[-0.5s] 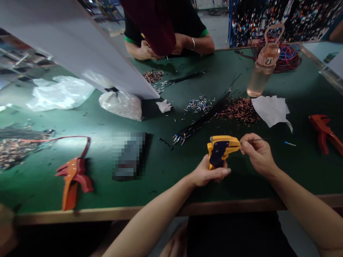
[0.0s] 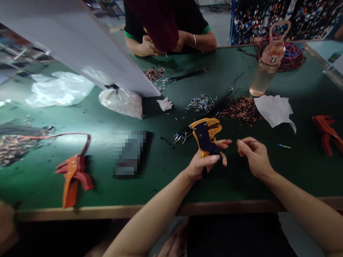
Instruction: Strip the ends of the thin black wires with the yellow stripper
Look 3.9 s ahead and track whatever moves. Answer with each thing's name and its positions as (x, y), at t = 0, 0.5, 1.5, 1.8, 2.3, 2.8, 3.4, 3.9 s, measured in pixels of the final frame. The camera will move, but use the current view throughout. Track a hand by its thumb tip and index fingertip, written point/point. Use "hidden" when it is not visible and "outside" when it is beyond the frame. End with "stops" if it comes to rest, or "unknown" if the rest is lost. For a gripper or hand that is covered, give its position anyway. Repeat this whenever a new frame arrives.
yellow and navy wire stripper: (204, 137) (206, 138) (220, 146) (214, 140) (206, 136) (199, 131) (200, 134) (194, 143)
thin black wire with blue tip: (260, 141) (252, 151) (235, 168) (237, 166) (234, 163) (226, 164) (227, 167) (221, 198)
large white tissue: (276, 111) (276, 111) (276, 111) (276, 111) (276, 111) (268, 108) (290, 96) (217, 146)
left hand: (218, 159)/(226, 148) (218, 159)/(227, 149) (224, 172)/(234, 164) (220, 161)/(229, 158) (215, 156)/(223, 150) (205, 152)/(217, 146) (203, 157)/(218, 150) (184, 176)/(208, 170)
right hand: (235, 141)/(237, 146) (241, 143)/(235, 159) (230, 152)/(234, 158) (232, 149)/(233, 154) (247, 130)/(246, 134) (267, 106)/(265, 107) (302, 101)/(296, 95) (215, 164)/(207, 165)

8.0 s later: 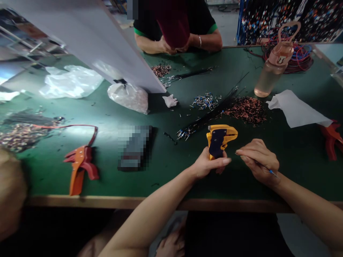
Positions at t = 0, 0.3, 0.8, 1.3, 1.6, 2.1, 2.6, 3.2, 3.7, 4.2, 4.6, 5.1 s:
yellow and navy wire stripper: (218, 142) (218, 140) (214, 139) (215, 140) (215, 137) (220, 141) (221, 146) (222, 145) (220, 144) (219, 143) (207, 134) (214, 141)
thin black wire with blue tip: (256, 161) (255, 158) (257, 156) (256, 157) (263, 148) (267, 138) (259, 138) (260, 139) (262, 142) (263, 142) (259, 147) (235, 172)
left hand: (233, 160)/(223, 165) (230, 163)/(228, 160) (225, 164)/(231, 154) (229, 157)/(220, 162) (225, 159)/(226, 156) (224, 166)/(233, 157) (227, 170)/(231, 164) (228, 169)/(232, 164) (230, 167)/(230, 165) (233, 163)/(223, 166) (220, 154)/(228, 144) (223, 163)/(233, 155)
right hand: (242, 156)/(233, 154) (242, 153)/(234, 153) (243, 151)/(235, 152) (242, 152)/(234, 153) (248, 143)/(242, 145) (253, 135)/(248, 136) (248, 136)/(245, 138) (248, 135)/(244, 137) (247, 138)/(243, 140) (247, 138)/(243, 141) (245, 141)/(241, 144) (238, 145)/(233, 147)

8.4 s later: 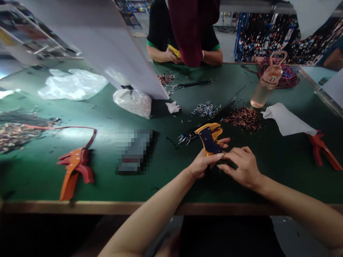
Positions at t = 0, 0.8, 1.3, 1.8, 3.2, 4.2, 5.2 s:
yellow and navy wire stripper: (208, 139) (210, 140) (202, 135) (196, 135) (209, 139) (218, 132) (225, 142)
thin black wire with blue tip: (220, 166) (226, 152) (225, 154) (228, 157) (233, 165) (262, 141) (253, 149)
left hand: (224, 156)/(227, 142) (225, 155)/(224, 147) (221, 150)/(219, 144) (219, 146)/(215, 137) (219, 155)/(228, 146) (218, 153)/(225, 142) (226, 160)/(231, 155)
right hand: (217, 164)/(220, 161) (229, 154)/(225, 156) (227, 158)/(224, 160) (230, 158)/(224, 163) (221, 174)/(219, 177) (245, 139)/(242, 145) (239, 147)/(233, 150)

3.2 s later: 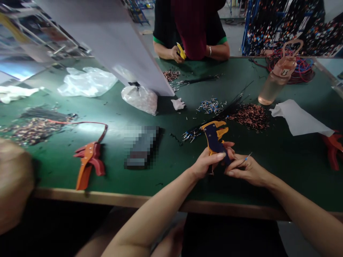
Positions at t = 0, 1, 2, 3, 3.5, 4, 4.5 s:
yellow and navy wire stripper: (213, 138) (223, 130) (230, 141) (227, 140) (232, 147) (233, 150) (229, 144)
thin black wire with blue tip: (238, 165) (271, 141) (260, 150) (270, 139) (265, 139) stops
left hand: (223, 155)/(233, 145) (222, 152)/(230, 141) (231, 160)/(236, 155) (227, 163)/(237, 154) (231, 172)/(239, 161) (235, 170)/(237, 166) (231, 165)/(233, 163)
right hand: (225, 174)/(223, 177) (252, 138)/(248, 145) (245, 147)/(239, 149) (255, 138)/(253, 140) (253, 138)/(252, 141) stops

